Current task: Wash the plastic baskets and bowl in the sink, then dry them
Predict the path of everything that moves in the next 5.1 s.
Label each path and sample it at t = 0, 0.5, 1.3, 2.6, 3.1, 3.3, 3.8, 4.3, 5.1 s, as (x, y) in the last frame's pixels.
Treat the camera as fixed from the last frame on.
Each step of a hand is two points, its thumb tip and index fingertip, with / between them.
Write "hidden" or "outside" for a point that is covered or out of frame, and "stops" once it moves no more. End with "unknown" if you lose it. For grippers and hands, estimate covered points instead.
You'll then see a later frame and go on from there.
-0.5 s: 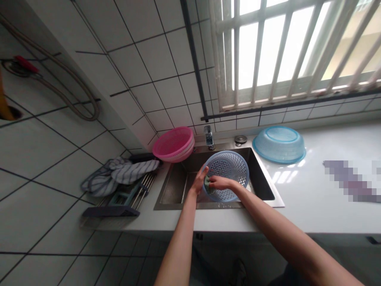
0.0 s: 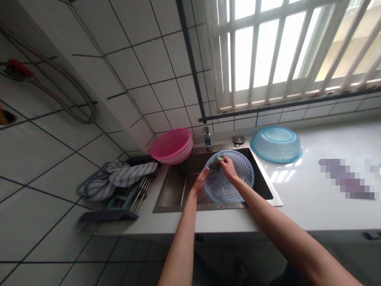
green dishcloth: (217, 163) (222, 162) (220, 162) (210, 173) (209, 185) (210, 177) (210, 177) (214, 167) (215, 165)
left hand: (208, 169)/(213, 165) (209, 170)/(212, 163) (210, 171)/(213, 163) (205, 168)/(214, 169) (205, 168)/(214, 174) (206, 168)/(214, 172) (203, 167)/(205, 163) (204, 166)/(214, 165) (203, 166)/(211, 166)
right hand: (217, 161)/(216, 163) (223, 157)/(222, 158) (222, 157)/(222, 160) (212, 167)/(212, 168) (209, 184)/(210, 185) (211, 173)/(211, 174) (210, 177)/(210, 178) (216, 163)/(215, 163) unknown

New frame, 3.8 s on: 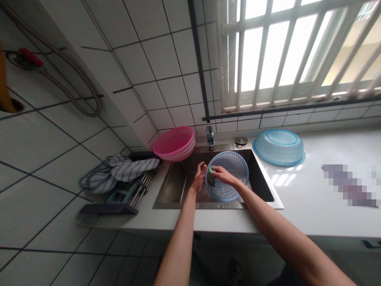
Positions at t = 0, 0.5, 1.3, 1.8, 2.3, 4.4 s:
green dishcloth: (211, 176) (216, 166) (217, 164) (218, 163) (213, 169) (209, 177)
left hand: (205, 166)/(207, 162) (206, 164)/(215, 164) (205, 165)/(213, 166) (205, 165)/(215, 165) (205, 165)/(212, 164) (208, 167)/(211, 164)
right hand: (211, 176)/(211, 177) (218, 162)/(217, 162) unknown

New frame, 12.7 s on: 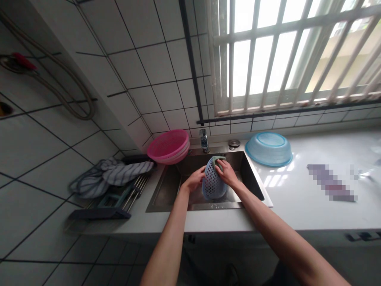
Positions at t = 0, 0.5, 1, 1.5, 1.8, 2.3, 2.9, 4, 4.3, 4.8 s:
green dishcloth: (219, 161) (202, 166) (201, 166) (228, 158) (223, 159) (205, 164) (205, 164) (203, 168) (221, 158) (221, 159)
left hand: (210, 175)/(212, 170) (194, 160)/(200, 170) (198, 162)/(201, 171) (205, 167)/(206, 173) (205, 169)/(206, 164) (196, 159)/(202, 172) (199, 159)/(201, 172) (197, 164)/(200, 172) stops
right hand: (216, 166)/(215, 161) (203, 180)/(198, 177) (202, 180)/(199, 181) (226, 160)/(224, 163) (219, 165)/(218, 164) (205, 177)/(204, 177) (206, 177)/(204, 177) (206, 181)/(204, 183) (220, 162)/(219, 167) (218, 163)/(217, 167)

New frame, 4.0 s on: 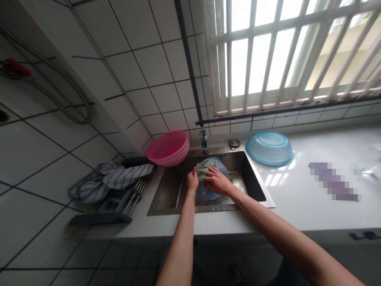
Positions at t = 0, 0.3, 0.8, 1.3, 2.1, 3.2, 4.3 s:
green dishcloth: (204, 169) (221, 159) (221, 160) (222, 160) (227, 158) (219, 161) (222, 158)
right hand: (206, 183)/(205, 185) (220, 163)/(219, 168) (218, 164)/(217, 168) (218, 165)/(217, 165) (224, 161)/(223, 163) (218, 166)/(217, 170) (220, 164)/(218, 164)

